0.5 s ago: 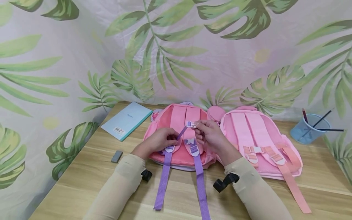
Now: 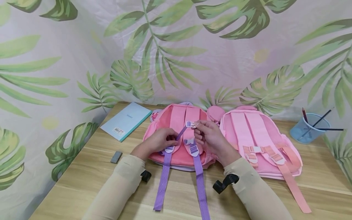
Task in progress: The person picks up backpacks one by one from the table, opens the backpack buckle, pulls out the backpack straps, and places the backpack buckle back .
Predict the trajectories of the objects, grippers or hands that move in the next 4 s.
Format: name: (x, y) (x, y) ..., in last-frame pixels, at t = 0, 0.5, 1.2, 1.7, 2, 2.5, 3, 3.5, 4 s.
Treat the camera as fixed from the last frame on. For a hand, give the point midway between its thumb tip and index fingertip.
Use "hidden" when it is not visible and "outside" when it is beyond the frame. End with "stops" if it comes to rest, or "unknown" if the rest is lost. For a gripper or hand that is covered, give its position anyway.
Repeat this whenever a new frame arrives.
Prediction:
purple backpack chest strap with buckle: (183, 131) (189, 132) (194, 139) (194, 142) (194, 143) (195, 143) (196, 142) (197, 141) (200, 141)
left hand: (173, 141) (173, 141) (173, 140) (173, 141) (173, 141) (173, 140) (173, 140) (175, 138) (186, 133)
right hand: (189, 125) (196, 126) (206, 138) (208, 145) (209, 146) (208, 146) (208, 147) (209, 145) (223, 140)

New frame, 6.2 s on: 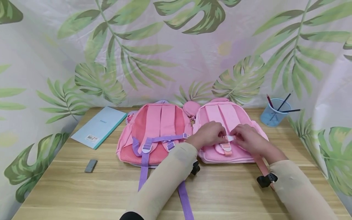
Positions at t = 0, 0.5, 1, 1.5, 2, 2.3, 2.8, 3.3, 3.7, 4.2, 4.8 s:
peach backpack chest strap with buckle: (227, 138) (226, 138) (226, 139) (227, 138) (227, 138) (227, 138) (228, 136) (229, 132) (228, 130) stops
left hand: (218, 139) (219, 140) (219, 140) (218, 140) (218, 140) (218, 140) (219, 137) (219, 133) (219, 130) stops
right hand: (224, 138) (225, 138) (222, 139) (225, 133) (234, 135) (233, 137) (232, 134) (226, 134) (223, 136) (225, 130) (227, 126)

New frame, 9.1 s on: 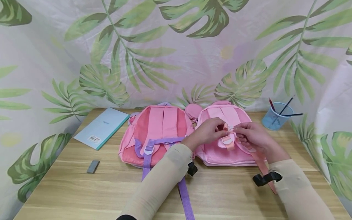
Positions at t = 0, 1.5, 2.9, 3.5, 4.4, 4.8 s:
left hand: (219, 132) (220, 138) (225, 128) stops

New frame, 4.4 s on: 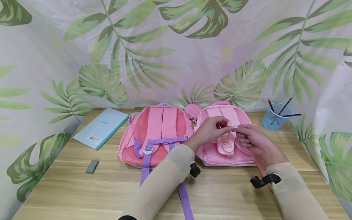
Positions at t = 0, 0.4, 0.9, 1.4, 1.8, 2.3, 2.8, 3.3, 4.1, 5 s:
left hand: (224, 128) (223, 126) (223, 128) (224, 132) (223, 135) (224, 137) (222, 140) (222, 143) (229, 124) (227, 124)
right hand: (226, 128) (227, 130) (227, 127) (226, 127) (227, 127) (230, 126) (231, 124) (232, 124) (233, 124) (228, 124)

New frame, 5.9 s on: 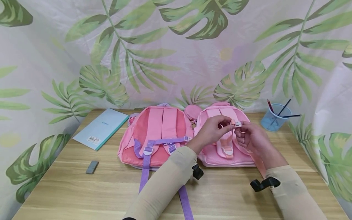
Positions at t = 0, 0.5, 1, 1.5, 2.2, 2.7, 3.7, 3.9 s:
peach backpack chest strap with buckle: (230, 133) (231, 133) (233, 132) (234, 133) (235, 132) (237, 132) (240, 131) (243, 131)
left hand: (227, 125) (227, 126) (227, 127) (226, 131) (225, 134) (225, 136) stops
right hand: (230, 125) (229, 125) (231, 125) (232, 124) (235, 124) (239, 124) (244, 123) (249, 124)

